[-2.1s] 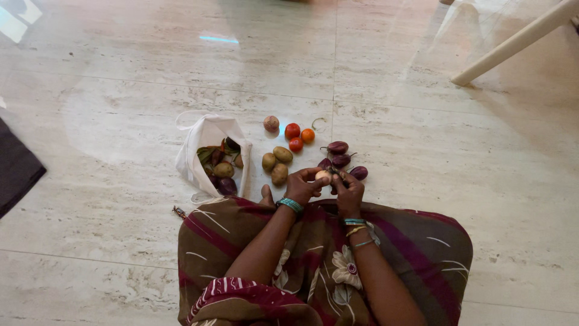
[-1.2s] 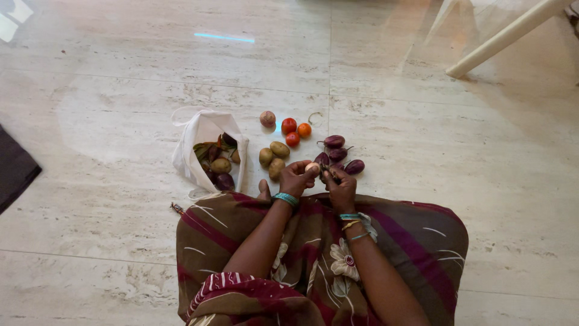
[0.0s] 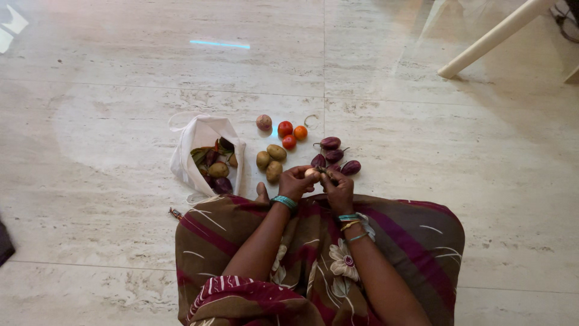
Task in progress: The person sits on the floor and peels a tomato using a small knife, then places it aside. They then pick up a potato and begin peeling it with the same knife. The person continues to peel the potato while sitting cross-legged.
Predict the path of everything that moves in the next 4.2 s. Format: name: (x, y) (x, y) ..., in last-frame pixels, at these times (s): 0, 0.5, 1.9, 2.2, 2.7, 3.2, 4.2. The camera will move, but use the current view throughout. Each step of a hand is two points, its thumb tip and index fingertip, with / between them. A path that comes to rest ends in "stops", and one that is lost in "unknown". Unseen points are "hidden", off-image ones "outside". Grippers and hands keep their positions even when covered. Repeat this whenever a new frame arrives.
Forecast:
left hand: (316, 174)/(312, 168) (311, 169)/(308, 166) (321, 177)/(320, 171) (307, 165)/(306, 164) (311, 168)/(308, 166) (314, 169)/(312, 166) (317, 173)/(317, 165)

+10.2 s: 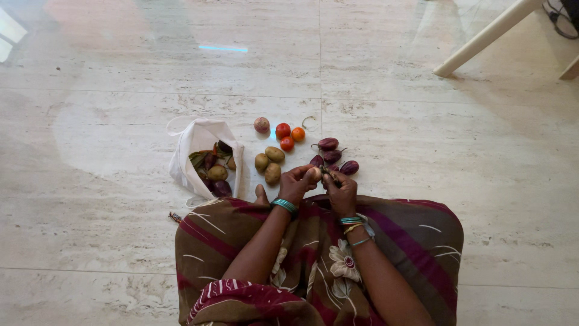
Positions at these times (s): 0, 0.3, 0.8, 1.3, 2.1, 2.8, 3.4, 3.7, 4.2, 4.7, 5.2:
left hand: (312, 171)/(313, 167) (321, 181)/(317, 172) (319, 177)/(315, 171) (322, 181)/(315, 172) (315, 176)/(310, 169) (320, 179)/(318, 169) (320, 180)/(317, 168) (315, 174)/(311, 166) (315, 174)/(312, 166) (324, 184)/(319, 171) (324, 181)/(319, 173)

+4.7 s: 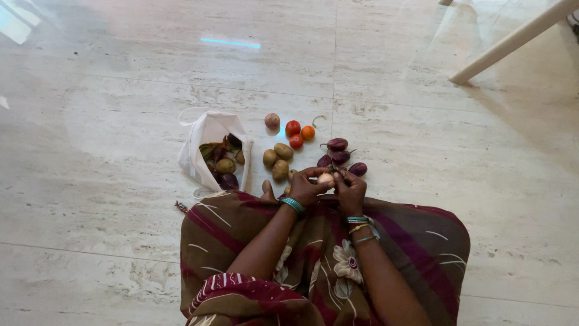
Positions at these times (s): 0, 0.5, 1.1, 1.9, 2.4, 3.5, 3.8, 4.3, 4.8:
small peeled potato: (326, 180) (326, 181) (325, 179) (319, 175) (323, 179) (316, 173) (326, 177) (323, 177) (319, 176)
left hand: (331, 184)/(327, 172) (332, 182)/(327, 174) (326, 176)/(322, 170) (324, 175)/(318, 169) (327, 177)/(324, 172) (318, 170)/(314, 167) (323, 174)/(322, 170) (326, 176)/(323, 172) (324, 175)/(319, 170)

